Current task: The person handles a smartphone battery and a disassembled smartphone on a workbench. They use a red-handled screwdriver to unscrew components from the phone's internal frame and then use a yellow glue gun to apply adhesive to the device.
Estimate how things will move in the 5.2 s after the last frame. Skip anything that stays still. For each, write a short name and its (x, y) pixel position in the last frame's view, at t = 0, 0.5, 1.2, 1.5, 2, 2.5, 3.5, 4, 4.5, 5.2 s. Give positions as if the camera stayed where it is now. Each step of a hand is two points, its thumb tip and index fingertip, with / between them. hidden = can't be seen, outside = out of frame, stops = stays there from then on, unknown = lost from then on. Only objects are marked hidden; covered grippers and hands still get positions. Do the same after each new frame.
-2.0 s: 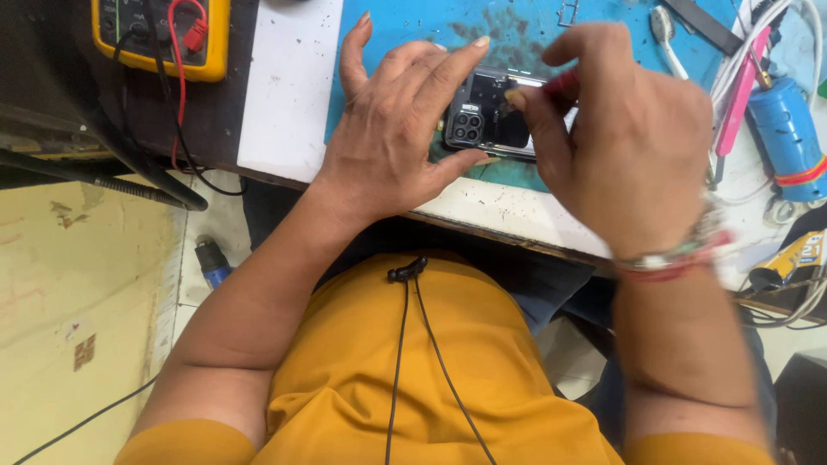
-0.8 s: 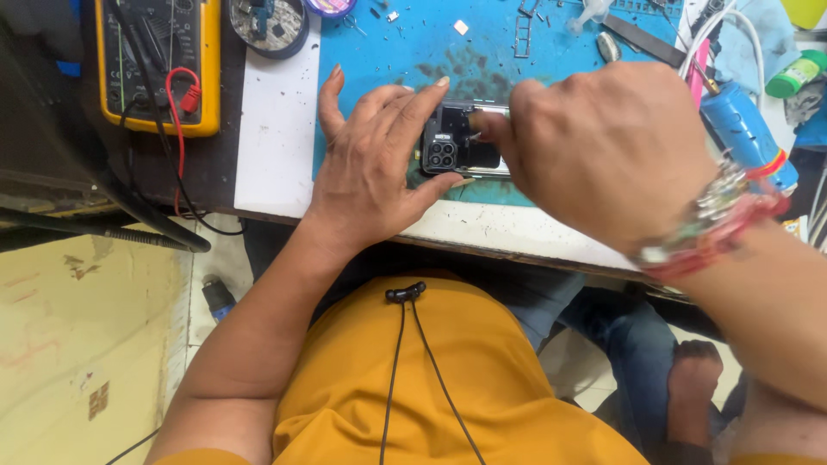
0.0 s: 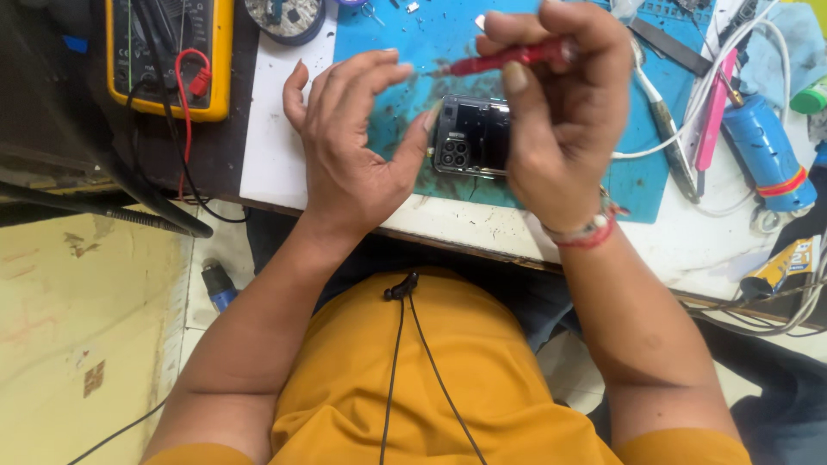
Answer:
red-handled screwdriver: (507, 59) (518, 98) (475, 129) (461, 137) hidden hidden hidden (457, 15) (502, 85) (517, 118)
disassembled black smartphone: (498, 138) (498, 138) (501, 136) (505, 135) (459, 129) (439, 139) (468, 113) (496, 135) (496, 135) (504, 135)
left hand: (425, 120)/(406, 74) (435, 120)/(430, 112) (478, 183)/(447, 62) (478, 174)/(445, 65) (465, 174)/(448, 60) (460, 177)/(448, 63) (458, 174)/(434, 54) (378, 117)/(349, 52) (425, 120)/(412, 98) (478, 176)/(455, 85)
right hand: (505, 66)/(542, 29) (525, 108)/(563, 67) (483, 128)/(487, 94) (469, 140)/(462, 111) (458, 151)/(491, 138) (472, 152)/(499, 143) (458, 151)/(489, 149) (449, 29)/(473, 2) (495, 97)/(541, 56) (512, 126)/(539, 68)

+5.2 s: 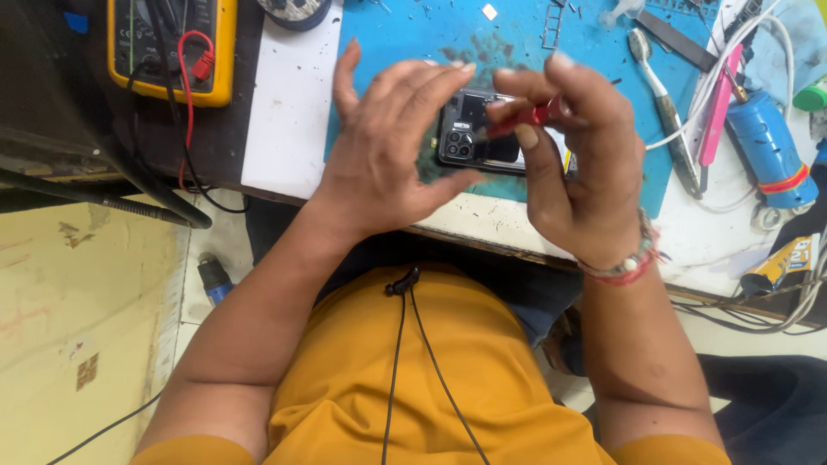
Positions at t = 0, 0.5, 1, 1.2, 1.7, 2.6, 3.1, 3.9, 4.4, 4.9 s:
red-handled screwdriver: (527, 118) (498, 147) hidden hidden hidden hidden (530, 80) (513, 117) (527, 121) (516, 141)
disassembled black smartphone: (514, 134) (517, 132) (502, 128) (500, 130) (491, 126) (512, 133) stops
left hand: (484, 175)/(464, 83) (479, 183)/(468, 73) (475, 182)/(468, 74) (474, 181)/(465, 74) (475, 181)/(467, 74) (419, 114)/(387, 48) (439, 118)/(423, 85) (439, 130)/(438, 125) (476, 174)/(466, 97) (473, 180)/(467, 116)
right hand: (521, 125)/(553, 68) (498, 155)/(502, 124) (479, 161)/(522, 156) (482, 167)/(526, 162) (476, 160)/(526, 159) outside (533, 83)/(577, 35) (508, 122)/(543, 75) (527, 121)/(554, 76) (519, 142)/(530, 108)

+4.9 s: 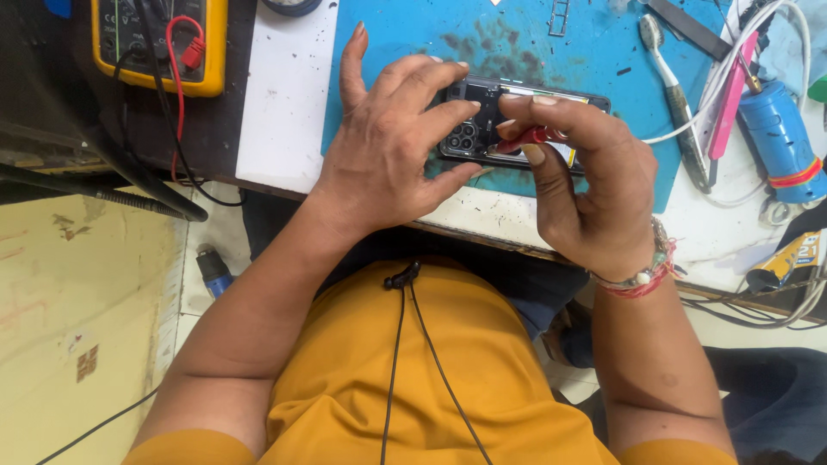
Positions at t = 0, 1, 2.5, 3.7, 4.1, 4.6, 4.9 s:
red-handled screwdriver: (522, 138) hidden (565, 97) (542, 117) (522, 107) (514, 92) (503, 93)
disassembled black smartphone: (522, 127) (522, 124) (527, 126) (527, 126) (525, 125) (514, 124) (505, 124)
left hand: (477, 176)/(471, 109) (476, 170)/(470, 109) (471, 133)/(464, 98) (461, 136)/(459, 129) (498, 173)/(464, 38) (495, 171)/(457, 41) (491, 171)/(457, 42)
right hand: (525, 138)/(537, 104) (518, 164)/(563, 164) (589, 83)/(644, 43) (545, 118)/(601, 79) (524, 109)/(548, 56) (517, 92)/(531, 47) (492, 89)/(505, 54)

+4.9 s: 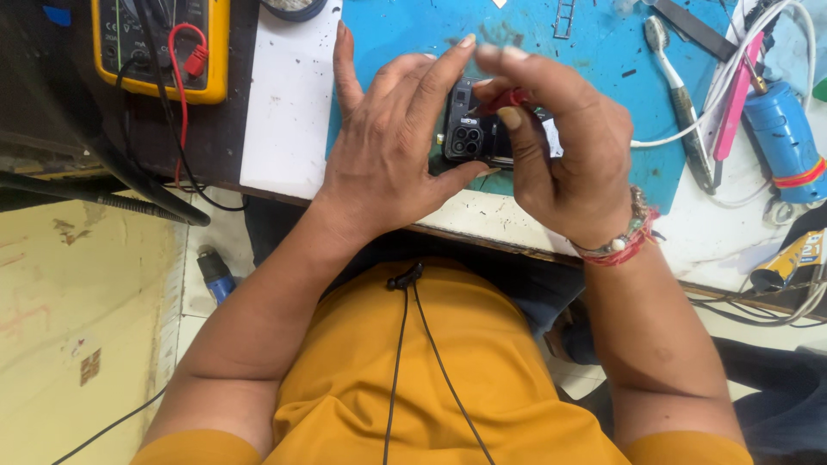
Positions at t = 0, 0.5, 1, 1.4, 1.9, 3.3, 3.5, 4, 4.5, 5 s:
red-handled screwdriver: (504, 99) (517, 87) (530, 75) (541, 65) hidden (602, 152) (606, 149) (605, 153) (563, 11) (520, 8)
disassembled black smartphone: (507, 129) (481, 127) (483, 130) (525, 136) (499, 131) (504, 120) (496, 121) stops
left hand: (492, 175)/(457, 47) (489, 174)/(455, 42) (492, 175)/(453, 46) (494, 177)/(461, 48) (450, 177)/(437, 62) (523, 144)/(521, 141) (522, 150)/(520, 148) (518, 149)/(515, 151) (333, 80)/(341, 60) (415, 97)/(403, 52)
right hand: (493, 95)/(505, 60) (487, 110)/(535, 87) (482, 94)/(534, 82) (512, 67)/(540, 43) unknown

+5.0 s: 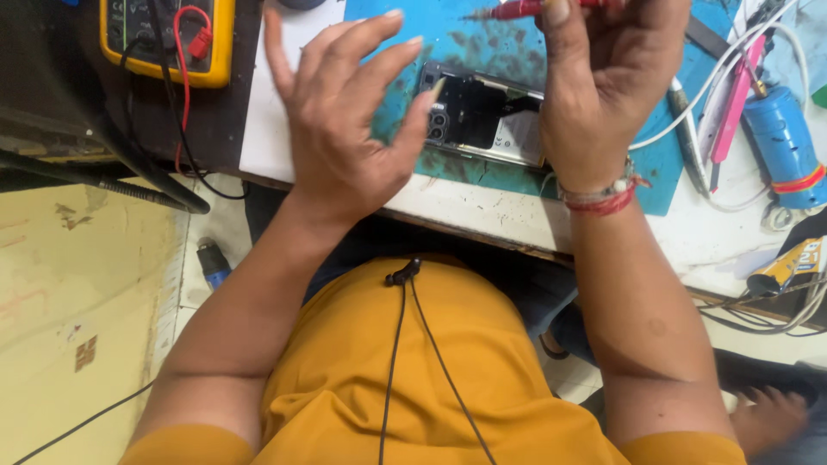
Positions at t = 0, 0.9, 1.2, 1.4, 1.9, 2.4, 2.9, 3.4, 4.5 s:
red-handled screwdriver: (530, 8) (531, 6) (557, 76) (553, 84) (576, 87) (660, 92) (647, 102) (655, 92) hidden
disassembled black smartphone: (494, 119) (494, 119) (494, 119) (494, 119) (494, 119) (507, 123) stops
left hand: (422, 94)/(412, 48) (452, 81)/(437, 37) (469, 93)/(455, 72) (466, 94)/(462, 87) (490, 132)/(479, 92) (496, 169)/(487, 116) (499, 168)/(490, 118) (498, 169)/(491, 117) (511, 162)/(492, 114)
right hand: (543, 3)/outside outside (567, 79)/(613, 59) (563, 87)/(609, 62) (586, 97)/(640, 55) (667, 95)/(715, 65) (660, 92)/(692, 85) (644, 84)/(674, 91) outside

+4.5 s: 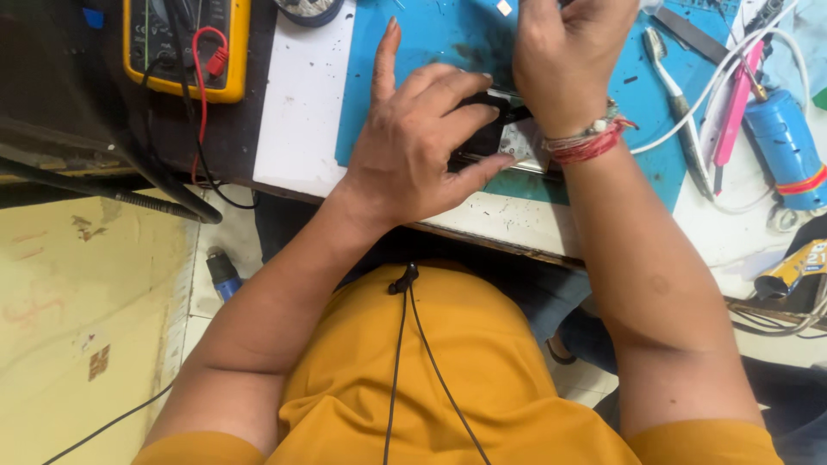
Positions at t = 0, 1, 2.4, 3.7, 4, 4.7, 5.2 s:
red-handled screwdriver: hidden (562, 95) (629, 173) hidden hidden (581, 89) (561, 110)
left hand: (507, 163)/(488, 116) (474, 110)/(474, 103) (495, 165)/(488, 115) (505, 170)/(494, 116) (506, 161)/(488, 118) (487, 109)/(475, 89) (480, 116)/(484, 106)
right hand: outside/(547, 5) (562, 95)/(610, 58) (602, 165)/(643, 173) outside/(609, 2) outside (596, 95)/(650, 60) (563, 117)/(613, 89)

